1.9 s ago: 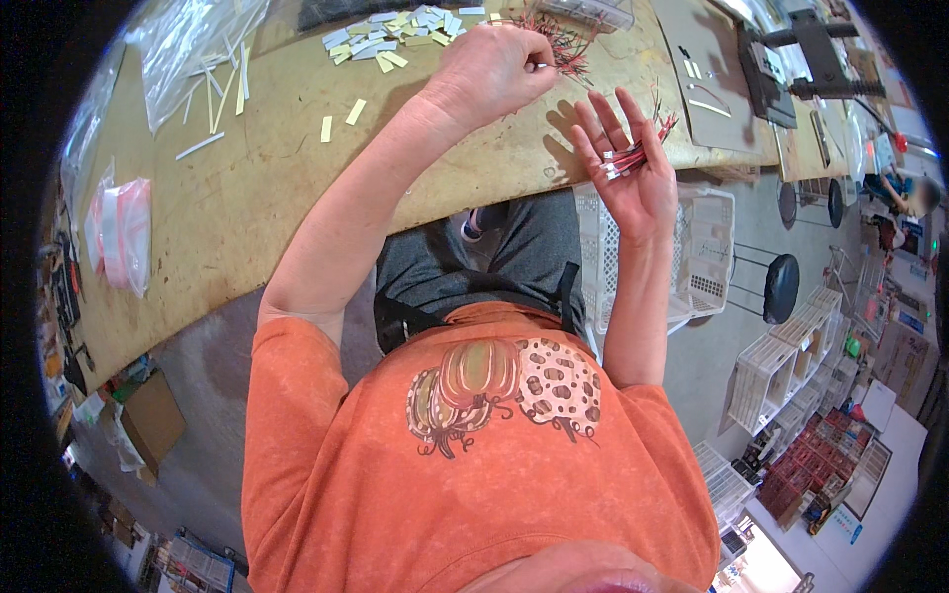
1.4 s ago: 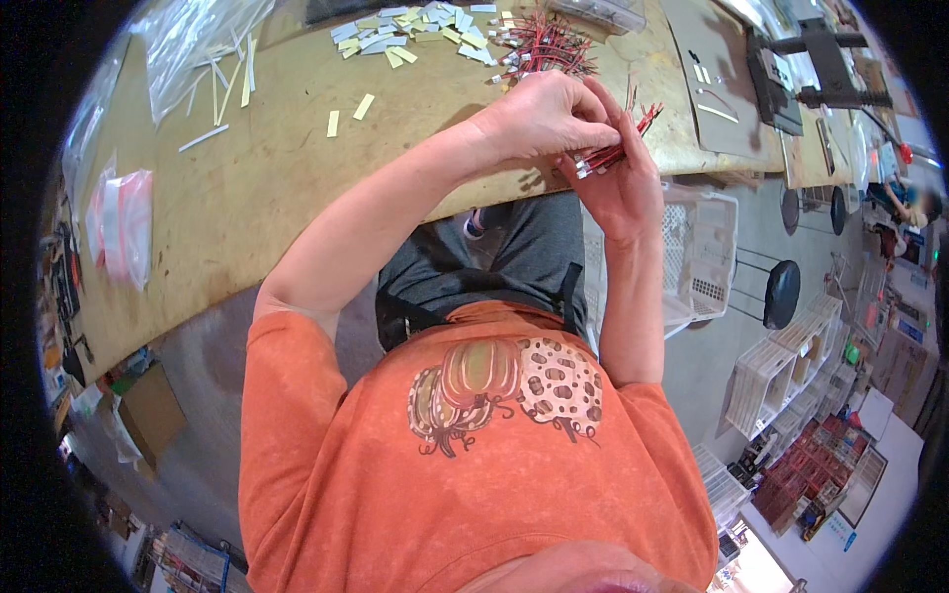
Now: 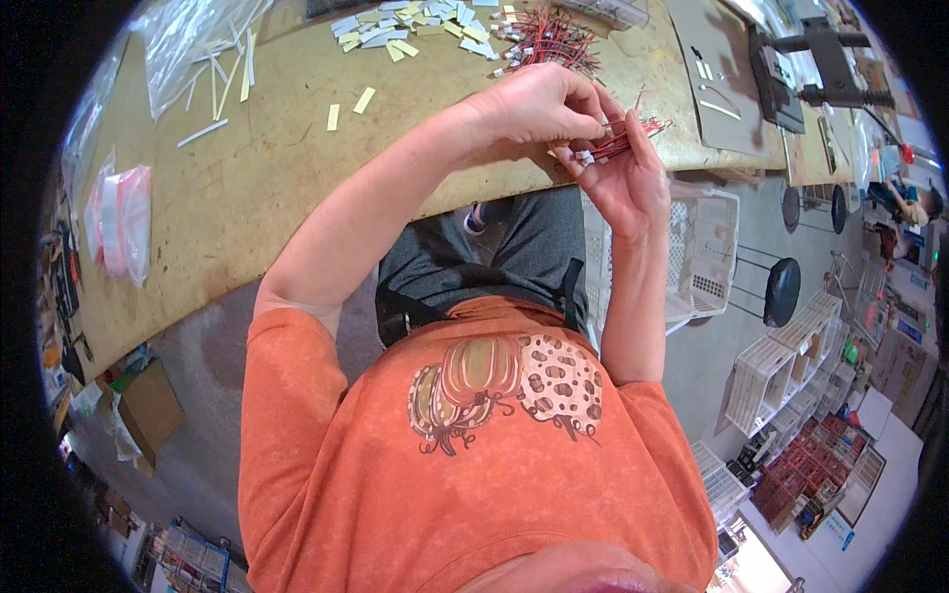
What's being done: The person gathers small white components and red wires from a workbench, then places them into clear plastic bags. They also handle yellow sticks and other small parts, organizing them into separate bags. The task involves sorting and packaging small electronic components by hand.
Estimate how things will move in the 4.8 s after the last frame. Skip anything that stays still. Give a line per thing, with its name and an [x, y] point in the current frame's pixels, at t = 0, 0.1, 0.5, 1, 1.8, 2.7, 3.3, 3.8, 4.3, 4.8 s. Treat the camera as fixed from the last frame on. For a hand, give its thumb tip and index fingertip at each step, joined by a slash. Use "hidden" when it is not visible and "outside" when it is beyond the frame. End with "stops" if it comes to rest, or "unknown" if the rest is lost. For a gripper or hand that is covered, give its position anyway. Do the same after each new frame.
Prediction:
small bunch of red wires with white connectors: [615, 144] [614, 144] [612, 140] [623, 142] [624, 144] [622, 145] [621, 143] [605, 142] [642, 146] [643, 143]
left hand: [601, 137]/[596, 138] [603, 141]/[596, 144] [603, 125]/[599, 128] [606, 103]/[596, 105] [604, 109]/[597, 112] [601, 113]/[588, 121] [597, 117]/[579, 120] [582, 118]/[570, 108] [535, 60]/[522, 46] [619, 163]/[627, 137]
right hand: [633, 115]/[593, 87] [630, 111]/[590, 87] [623, 115]/[596, 96] [621, 120]/[593, 106] [614, 124]/[591, 119] [611, 129]/[599, 125] [611, 127]/[585, 121] [591, 128]/[566, 119] [662, 124]/[619, 95] [661, 121]/[622, 88]

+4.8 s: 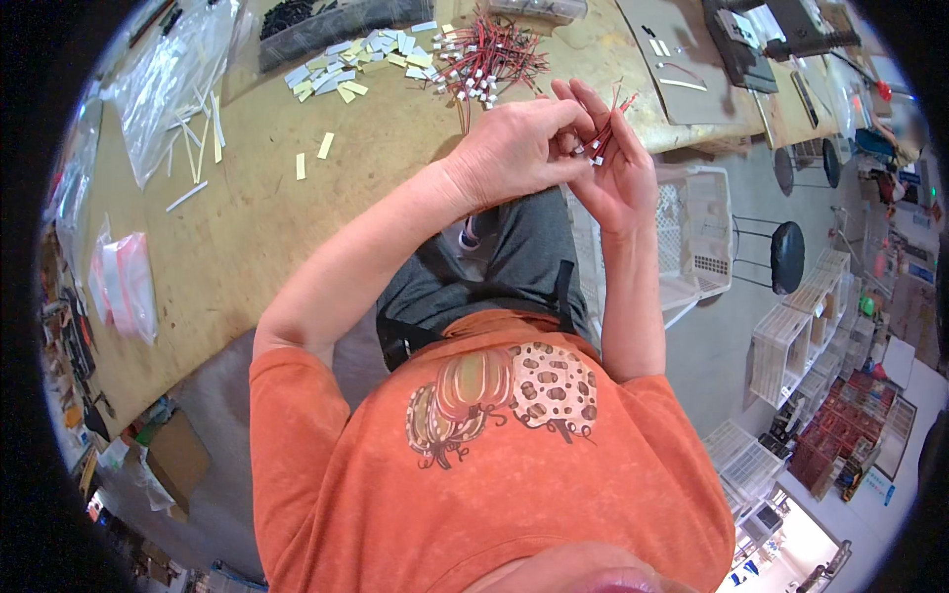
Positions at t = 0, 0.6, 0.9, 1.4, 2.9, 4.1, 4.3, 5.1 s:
small bunch of red wires with white connectors: [605, 135] [616, 132] [638, 146] [665, 87] [637, 56] stops
pile of red wires with white connectors: [486, 59] [486, 59] [486, 59] [486, 59] [486, 59] [456, 67] [453, 62] [579, 68]
clear packet of red-striped zip bags: [130, 285] [130, 285] [130, 285] [130, 285] [127, 275] [124, 273] [124, 283] [120, 268]
left hand: [582, 160]/[585, 132] [586, 139]/[581, 116] [552, 97]/[550, 92] [577, 218]/[573, 211] [151, 243]/[144, 250] [147, 266]/[131, 273] [147, 266]/[131, 277] [150, 245]/[133, 251]
right hand: [620, 109]/[574, 84] [633, 105]/[596, 74] [646, 124]/[609, 99] [648, 86]/[641, 76] [457, 385]/[413, 385] [431, 108]/[455, 22] [438, 92]/[462, 16] [596, 88]/[595, 55]

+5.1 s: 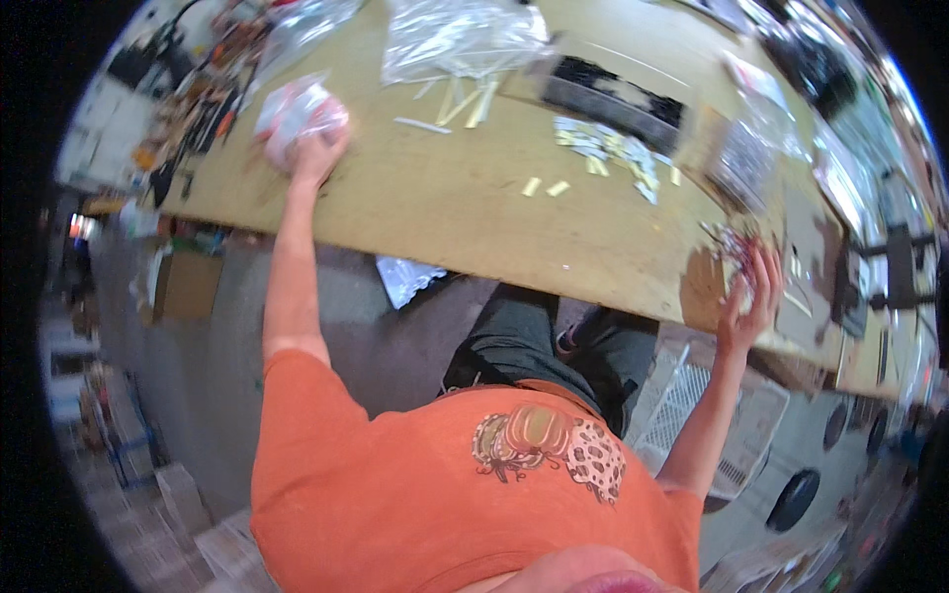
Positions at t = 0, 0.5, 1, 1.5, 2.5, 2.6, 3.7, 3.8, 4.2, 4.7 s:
clear packet of red-striped zip bags: [307, 120] [308, 140] [315, 143] stops
bunch of yellow and white sticks: hidden hidden hidden [471, 22] [464, 108] [467, 108] [484, 121] [462, 121] [475, 106] [475, 107]
left hand: [341, 131]/[321, 120] [348, 162]/[324, 146] [426, 196]/[420, 148] [477, 66]/[462, 47] [458, 102]/[466, 97] [458, 104]/[466, 100] [454, 119]/[459, 111] [441, 115]/[445, 109] [450, 111]/[453, 102] [449, 127]/[446, 123]
right hand: [740, 272]/[752, 249] [727, 290]/[730, 271] [721, 293]/[721, 276] [724, 304]/[724, 285] [721, 296]/[721, 281] [722, 295]/[721, 280] [603, 216]/[601, 200] [535, 179]/[533, 171] [462, 123]/[460, 121] [458, 132]/[466, 129]

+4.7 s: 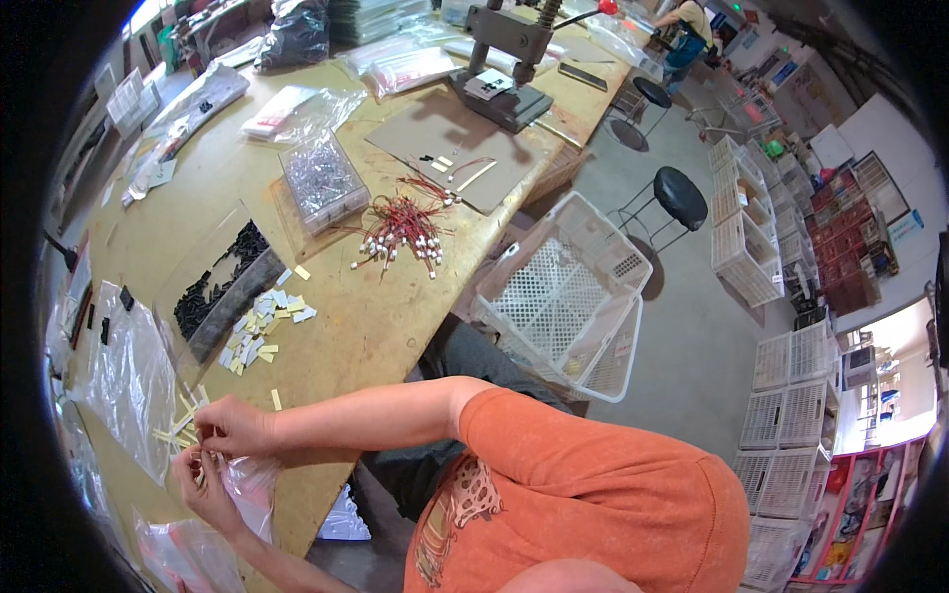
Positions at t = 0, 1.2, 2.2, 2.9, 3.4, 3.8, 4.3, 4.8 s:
left hand: [203, 450]/[199, 450] [160, 490]/[156, 483] [202, 440]/[199, 449] [183, 432]/[180, 431] [200, 425]/[197, 428] [196, 424]/[190, 429] [196, 424]/[193, 426] [200, 417]/[197, 411]
right hand: [209, 445]/[209, 436] [202, 416]/[204, 415] [222, 443]/[223, 445] [223, 414]/[220, 406] [221, 410]/[221, 410] [219, 409]/[217, 412] [218, 410]/[217, 415] [209, 410]/[210, 412]

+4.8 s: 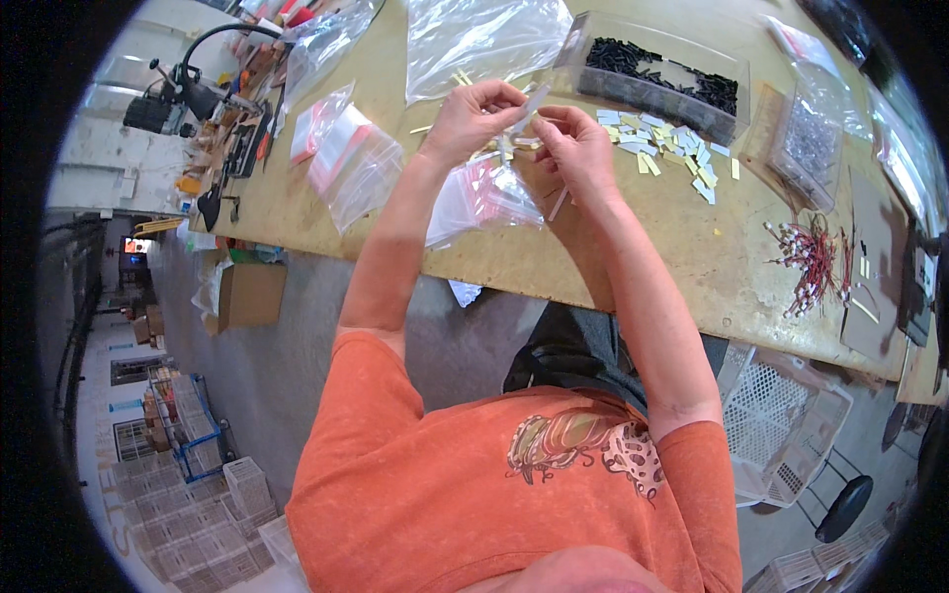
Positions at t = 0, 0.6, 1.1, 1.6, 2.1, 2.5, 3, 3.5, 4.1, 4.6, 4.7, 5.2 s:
small clear zip bag: hidden hidden hidden hidden hidden hidden hidden hidden hidden [504, 223] [501, 237] [656, 213]
left hand: [521, 114]/[523, 108] [529, 126]/[525, 125] [439, 113]/[432, 102] [493, 149]/[485, 148] [507, 124]/[497, 132] [523, 128]/[502, 130] [504, 102]/[505, 97] [532, 111]/[532, 111] [478, 148]/[467, 141] [490, 226]/[484, 228] [492, 232]/[487, 234] [515, 238]/[508, 229]
right hand: [537, 121]/[534, 123] [543, 119]/[542, 124] [543, 122]/[540, 118] [549, 153]/[535, 149] [544, 148]/[535, 143] [550, 134]/[539, 131] [537, 128]/[535, 120] [535, 130]/[532, 137] [554, 109]/[551, 95] [527, 243]/[524, 206] [527, 243]/[521, 214] [657, 230]/[652, 231]

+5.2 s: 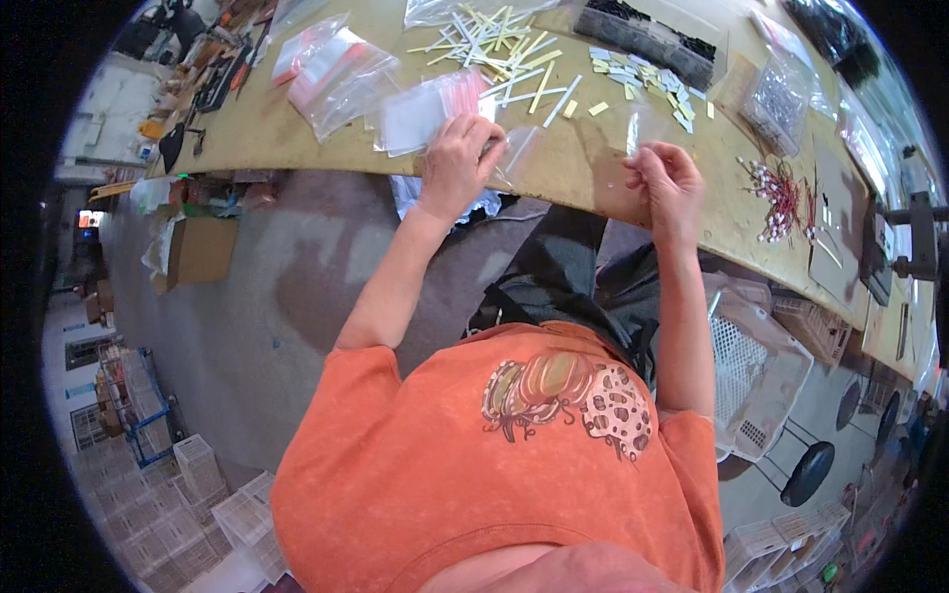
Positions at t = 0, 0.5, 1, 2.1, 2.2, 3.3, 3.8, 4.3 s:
small clear zip bag: [641, 133] [691, 207] [680, 285] [655, 297] [663, 300] [668, 282] [636, 289] [646, 249]
small clear zip bag: [515, 154] [620, 141] [664, 151] stops
left hand: [502, 149]/[496, 139] [616, 136]/[619, 125] [586, 206]/[614, 194] [630, 256]/[629, 256] [626, 260]/[625, 255] [651, 291]/[645, 286] [561, 132]/[545, 128] [523, 107]/[519, 106]
right hand: [641, 148]/[636, 150] [684, 226]/[683, 229] [669, 300]/[664, 302] [666, 323]/[654, 325] [667, 320]/[656, 324] [677, 290]/[687, 278] [650, 299]/[649, 288] [656, 274]/[655, 264]

